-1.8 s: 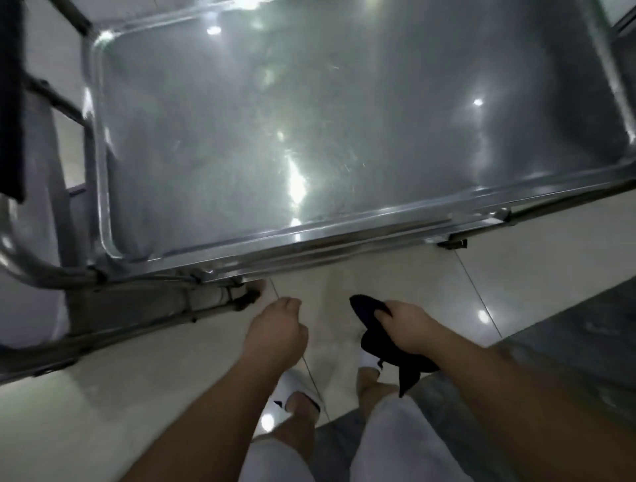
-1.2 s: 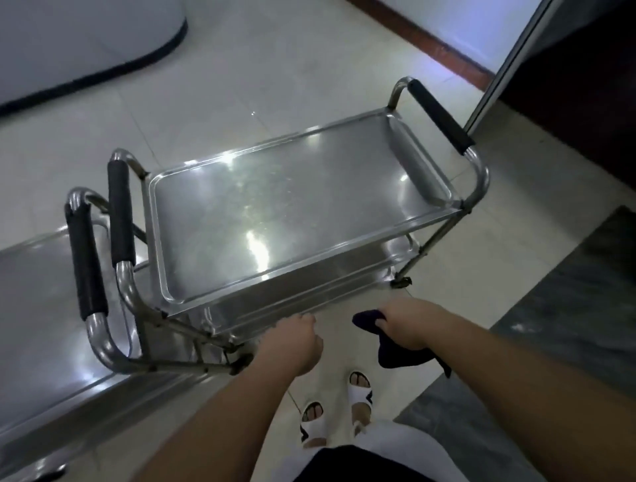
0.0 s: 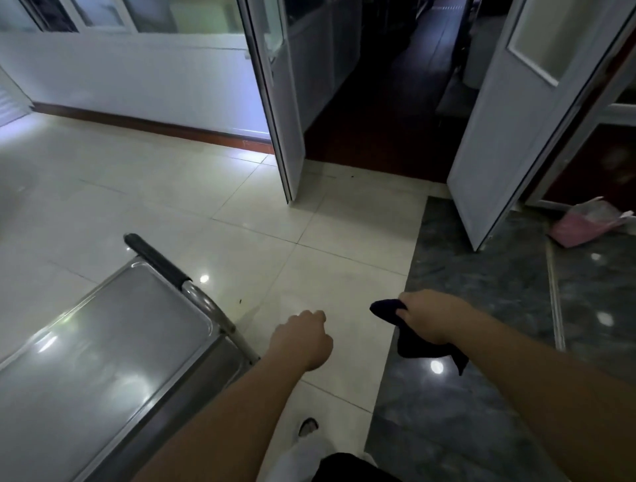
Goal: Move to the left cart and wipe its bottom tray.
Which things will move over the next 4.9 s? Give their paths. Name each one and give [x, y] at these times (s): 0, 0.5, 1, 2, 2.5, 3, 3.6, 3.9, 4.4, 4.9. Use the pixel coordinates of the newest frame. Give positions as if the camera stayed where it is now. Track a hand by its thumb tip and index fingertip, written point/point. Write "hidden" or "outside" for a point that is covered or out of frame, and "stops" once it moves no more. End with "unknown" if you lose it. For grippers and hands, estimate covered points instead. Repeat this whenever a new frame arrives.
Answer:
dark purple cleaning cloth: [415, 339] [379, 230] [335, 162] [207, 128] [143, 129] [83, 165] [7, 222] outside [29, 241] [42, 265]
left hand: [324, 333]/[321, 320] [315, 228]/[314, 224] [282, 169]/[278, 169] [173, 150]/[168, 155] [124, 151]/[119, 159] [81, 187]/[77, 198] [27, 232]/[28, 246] [44, 229]/[49, 242] [86, 228]/[97, 237] [86, 238]/[100, 244]
right hand: [397, 306]/[406, 310] [366, 208]/[373, 214] [323, 150]/[329, 155] [191, 123]/[196, 128] [125, 129]/[130, 133] [63, 170]/[69, 173] outside outside [34, 246]/[37, 252] [55, 266]/[53, 270]

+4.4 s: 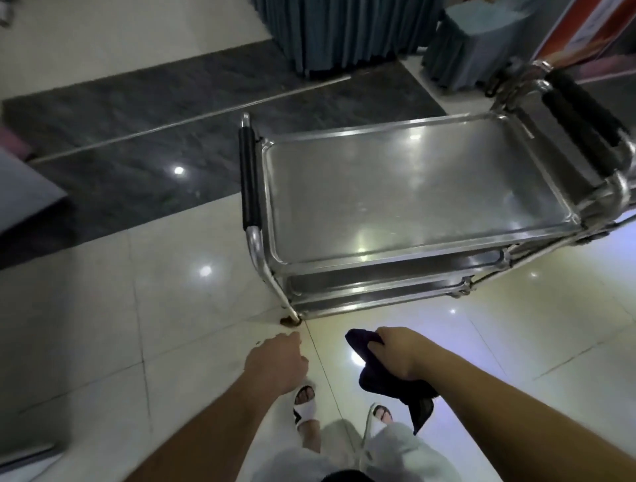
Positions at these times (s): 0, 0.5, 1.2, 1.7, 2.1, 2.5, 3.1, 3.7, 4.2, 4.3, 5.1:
dark purple cleaning cloth: [386, 379] [385, 346] [355, 325] [325, 280] [306, 294] [303, 276] [371, 245] [298, 272] [400, 274] [401, 274] [403, 255]
left hand: [301, 353]/[298, 338] [315, 358]/[306, 346] [297, 337]/[291, 329] [285, 290]/[279, 285] [284, 285]/[281, 287] stops
right hand: [374, 340]/[378, 346] [365, 317]/[372, 326] [342, 304]/[348, 310] [318, 262]/[323, 262] [295, 289]/[296, 286] [285, 282]/[280, 267] [355, 237]/[364, 226] [281, 278]/[274, 265] [380, 268]/[383, 253] [381, 268]/[386, 254] [386, 249]/[390, 236]

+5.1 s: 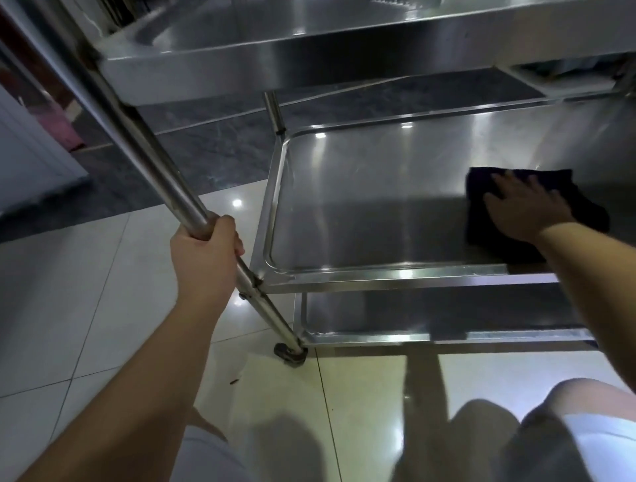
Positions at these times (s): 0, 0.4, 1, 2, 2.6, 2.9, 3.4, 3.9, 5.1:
dark purple cleaning cloth: [530, 214] [414, 196] [484, 232] [527, 235] [619, 233] outside [546, 175] outside outside
left hand: [226, 224]/[228, 229] [227, 225]/[228, 230] [227, 225]/[231, 232] [448, 240]/[433, 216] [444, 240]/[431, 223] [449, 242]/[435, 218] [459, 239]/[438, 216] [464, 238]/[439, 216] [462, 242]/[437, 223]
right hand: [485, 197]/[494, 177] [375, 190]/[379, 171] [446, 226]/[439, 199] [485, 229]/[484, 198] [576, 223]/[571, 194] outside [509, 167]/[507, 146] [635, 169]/outside outside

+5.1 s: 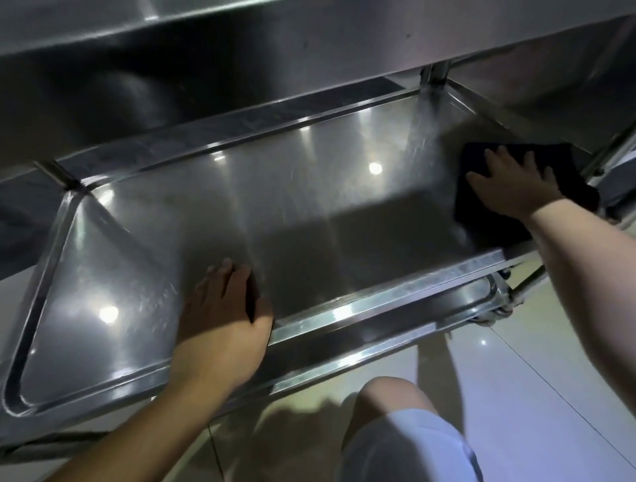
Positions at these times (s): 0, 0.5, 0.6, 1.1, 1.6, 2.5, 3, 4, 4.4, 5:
dark purple cleaning cloth: [522, 192] [372, 175] [421, 159] [530, 216] [387, 275] [319, 304] [310, 313] [234, 336] [235, 348] [257, 450]
left hand: [259, 300]/[245, 274] [260, 298]/[244, 269] [259, 298]/[243, 270] [259, 297]/[244, 271] [256, 301]/[244, 279] [240, 290]/[248, 275] [182, 326]/[181, 301] [166, 335]/[181, 304] [168, 325]/[177, 296] [151, 396]/[148, 360]
right hand: [467, 177]/[486, 155] [338, 178]/[335, 154] [382, 156]/[386, 134] [482, 204]/[508, 179] [354, 284]/[353, 253] [291, 290]/[300, 294] [297, 284]/[301, 309] [214, 309]/[235, 338] [212, 305]/[241, 345] [223, 414]/[261, 426]

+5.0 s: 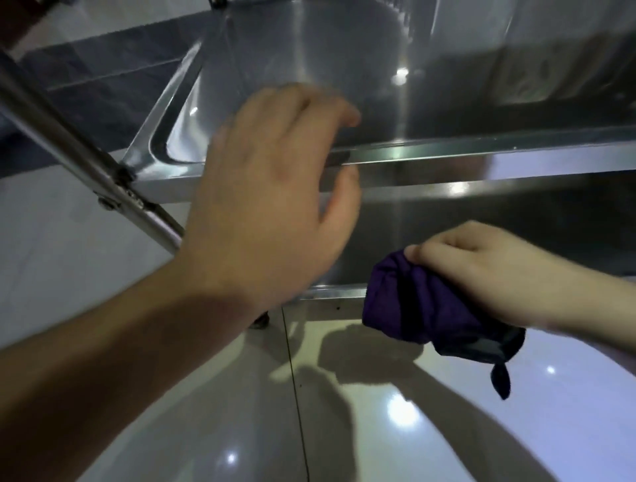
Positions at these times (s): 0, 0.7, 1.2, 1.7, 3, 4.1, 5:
dark purple cleaning cloth: [437, 310] [339, 249] [295, 271] [389, 229] [444, 256] [455, 274] [457, 273]
left hand: [341, 165]/[340, 121] [244, 318]/[236, 329] [235, 259]/[233, 265] [233, 259]/[223, 270] [231, 260]/[223, 271] [250, 333]/[230, 334] [407, 257]/[393, 246]
right hand: [397, 250]/[441, 285] [335, 217]/[339, 227] [255, 269]/[257, 244] [353, 215]/[367, 193] [406, 246]/[418, 221] [423, 277]/[413, 247] [423, 273]/[416, 242]

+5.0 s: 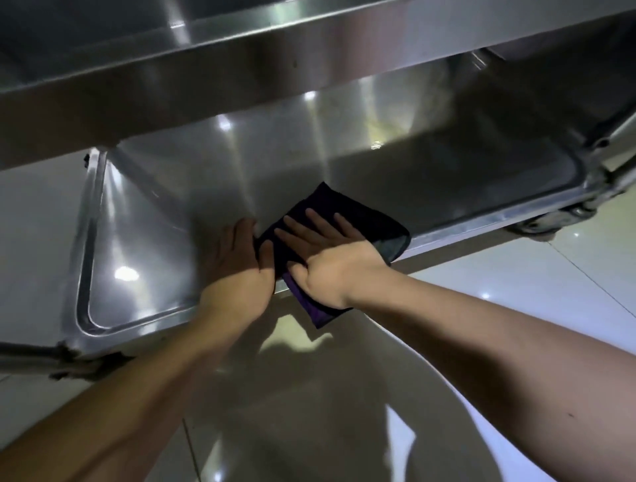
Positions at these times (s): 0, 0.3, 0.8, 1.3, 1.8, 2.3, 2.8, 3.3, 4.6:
dark purple cleaning cloth: [330, 248] [418, 217] [480, 186] [378, 175] [464, 164] [469, 137] [534, 195] [347, 256] [334, 262]
left hand: [265, 245]/[255, 234] [263, 246]/[254, 230] [263, 248]/[254, 232] [256, 252]/[255, 238] [265, 253]/[253, 241] [267, 251]/[251, 235] [261, 260]/[246, 241] [260, 253]/[247, 242] [249, 246]/[251, 247]
right hand: [289, 259]/[278, 223] [382, 219]/[376, 185] [438, 172]/[450, 145] [340, 177]/[333, 150] [420, 159]/[428, 129] [429, 134]/[433, 107] [493, 181]/[525, 173] [320, 273]/[319, 250] [303, 266]/[312, 267]

